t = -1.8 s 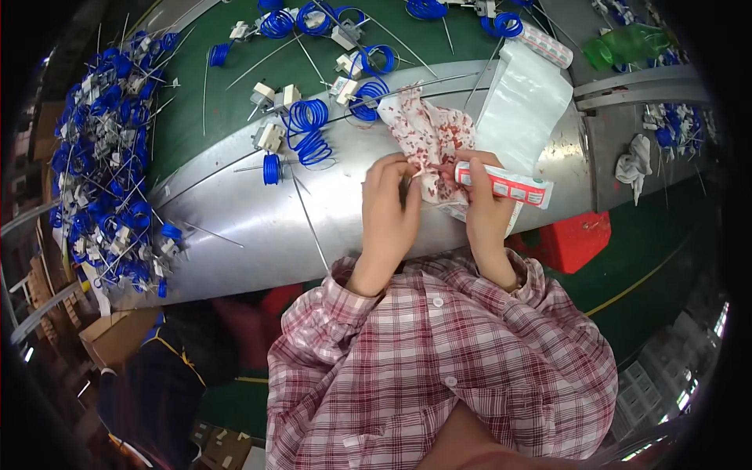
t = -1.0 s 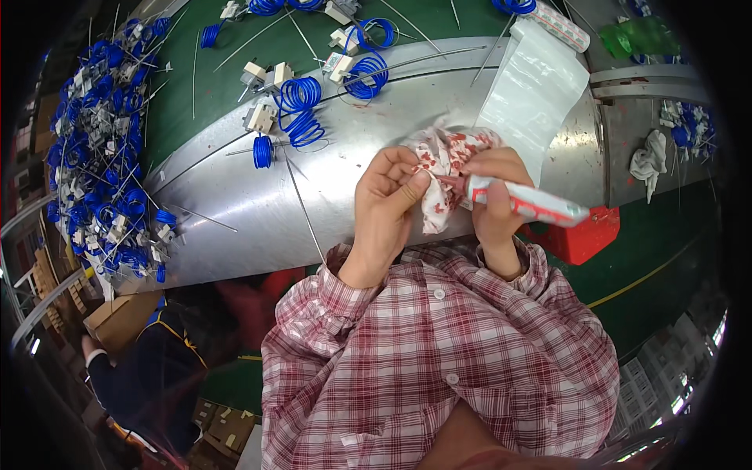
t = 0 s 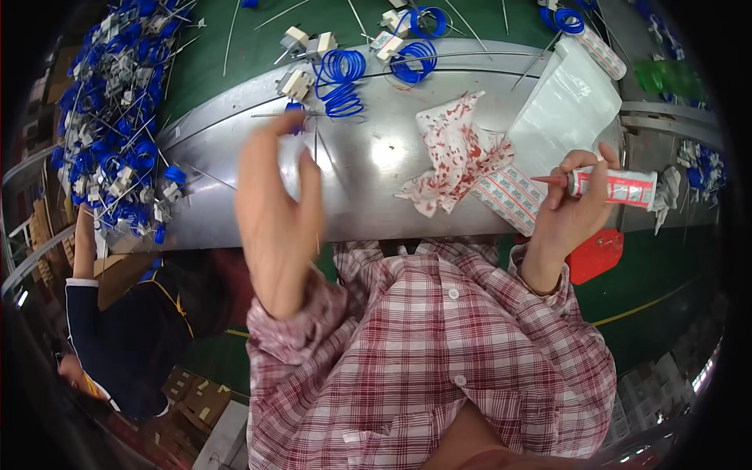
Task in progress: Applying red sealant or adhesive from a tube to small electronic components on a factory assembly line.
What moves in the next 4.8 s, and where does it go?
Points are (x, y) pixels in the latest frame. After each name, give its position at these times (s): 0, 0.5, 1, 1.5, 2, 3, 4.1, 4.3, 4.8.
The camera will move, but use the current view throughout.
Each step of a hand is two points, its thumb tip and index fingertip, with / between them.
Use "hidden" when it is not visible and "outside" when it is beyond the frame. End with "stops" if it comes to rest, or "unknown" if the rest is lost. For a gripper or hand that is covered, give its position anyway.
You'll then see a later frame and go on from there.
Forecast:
red and white sealant tube: (611, 186) (584, 183) (569, 144) (592, 245) (555, 326) (534, 334) (549, 331) (546, 324) (536, 295)
thermostat with blue coil: (295, 83) (262, 103) (275, 201) (396, 251) (442, 265) (452, 255) (450, 243) stops
left hand: (323, 153)/(316, 123) (263, 114)/(259, 85) (245, 204)/(275, 173) (330, 242)/(422, 232) (376, 188)/(466, 251) (391, 176)/(472, 245) (390, 167)/(463, 233) stops
right hand: (610, 169)/(592, 142) (591, 193)/(562, 151) (607, 139)/(566, 96) (644, 273)/(631, 185) (592, 385)/(574, 321) (565, 409)/(551, 349) (550, 415)/(615, 374) (551, 404)/(612, 364) (555, 356)/(583, 320)

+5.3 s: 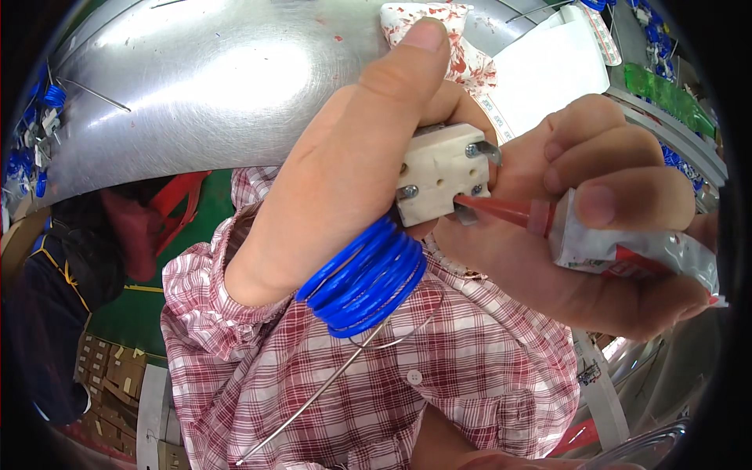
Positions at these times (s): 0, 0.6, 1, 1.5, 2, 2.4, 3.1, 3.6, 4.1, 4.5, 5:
red and white sealant tube: (623, 249) (626, 246) (622, 253) (626, 207) (660, 155) (675, 182) (646, 203) (644, 188) (651, 196) (605, 58) outside
thermostat with blue coil: (443, 175) (437, 170) (435, 178) (372, 145) hidden hidden hidden hidden hidden hidden hidden
thermostat with blue coil: outside outside outside outside outside outside hidden (235, 14) (233, 28) outside outside
left hand: (411, 6)/(476, 164) (414, 5)/(474, 158) (418, 28)/(469, 173) outside/(418, 139) unknown

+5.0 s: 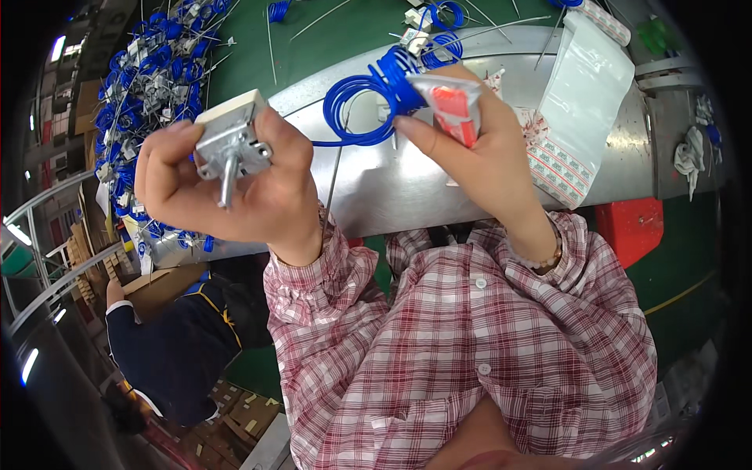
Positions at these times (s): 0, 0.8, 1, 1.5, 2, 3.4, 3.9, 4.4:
red and white sealant tube: (454, 108) (531, 101) (555, 96) (569, 74) (513, 59) (524, 95) (497, 105) (474, 90)
thermostat with blue coil: (233, 136) (418, 192) (446, 173) (481, 167) (372, 149) (261, 112) (311, 127) (361, 108)
thermostat with blue coil: (388, 113) hidden hidden hidden hidden (468, 73) (447, 83) (411, 43)
left hand: (275, 96)/(185, 131) (441, 167)/(383, 151) (469, 182)/(427, 149) (470, 134)/(458, 82) (370, 89)/(371, 76) (298, 108)/(311, 87) (299, 101)/(344, 62) (395, 111)/(360, 72)
right hand: (409, 129)/(413, 90) (469, 88)/(467, 90) (491, 84)/(495, 90) (500, 82)/(500, 70) (490, 94)/(491, 66) (497, 106)/(477, 47) (471, 116)/(453, 62) (448, 92)/(452, 31)

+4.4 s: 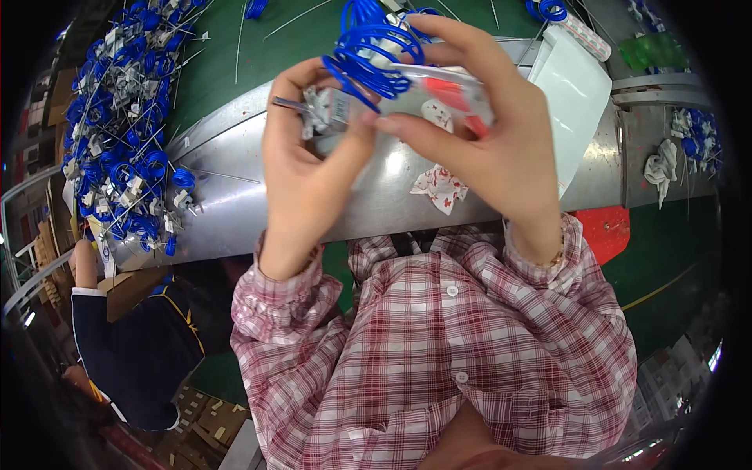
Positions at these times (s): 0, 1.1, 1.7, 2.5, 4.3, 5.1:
red and white sealant tube: (449, 99) (573, 61) (557, 62) (496, 64) (532, 62) (608, 208)
thermostat with blue coil: (329, 112) (403, 130) (333, 143) (440, 113) (375, 179) (449, 233)
thermostat with blue coil: (385, 47) (471, 122) (481, 115) hidden (372, 111) (372, 111)
left hand: (364, 117)/(331, 74) (418, 147)/(444, 146) (357, 160)/(368, 147) (444, 149)/(468, 135) (302, 203)/(398, 136) (391, 292)/(486, 205)
right hand: (421, 100)/(432, 38) (539, 57)/(518, 43) (536, 60)/(513, 49) (457, 100)/(442, 89) (540, 32)/(501, 13) (650, 209)/(620, 146)

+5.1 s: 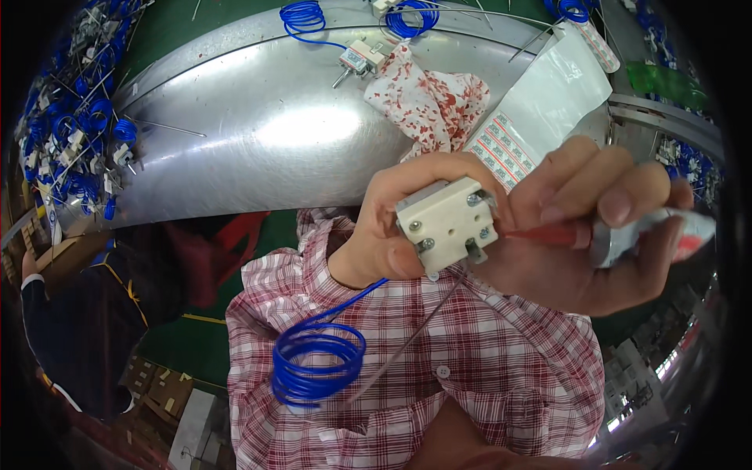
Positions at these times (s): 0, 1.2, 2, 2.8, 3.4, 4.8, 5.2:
red and white sealant tube: (644, 237) (628, 305) (618, 291) (606, 362) hidden (655, 175) (660, 196)
thermostat with blue coil: (447, 224) (456, 231) (446, 230) (440, 245) hidden hidden hidden
thermostat with blue coil: (361, 58) (361, 58) (361, 58) (361, 58) (361, 58) (63, 188) (210, 113)
left hand: (365, 298)/(491, 195) (393, 289)/(498, 193) (376, 275)/(491, 189) (347, 282)/(493, 226) unknown
right hand: (679, 250)/(680, 181) (644, 327)/(651, 274) (655, 312)/(682, 240) (624, 405)/(632, 343) unknown

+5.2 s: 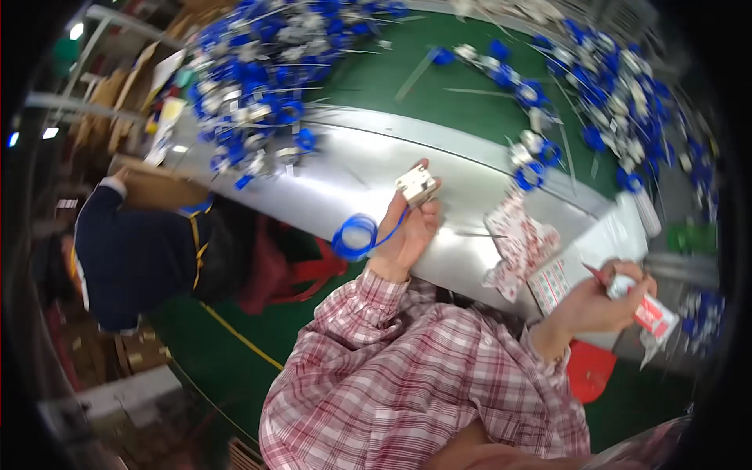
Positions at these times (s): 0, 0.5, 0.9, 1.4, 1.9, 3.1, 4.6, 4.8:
red and white sealant tube: (642, 308) (612, 332) (598, 306) (630, 338) (614, 332) (596, 337) (606, 319) (606, 318)
thermostat with blue coil: (416, 184) (497, 259) (521, 270) (516, 292) (518, 309) (513, 302) hidden (510, 300)
left hand: (397, 192)/(424, 165) (470, 267)/(511, 238) (525, 307)/(536, 243) (522, 322)/(529, 261) (509, 342)/(540, 277) (495, 332)/(535, 272) unknown
right hand: (641, 281)/(643, 271) (620, 320)/(639, 297) (592, 264)/(602, 263) (639, 337)/(651, 304) (627, 343)/(632, 311) (607, 353)/(620, 307) (616, 331)/(622, 288) (618, 334)/(624, 289)

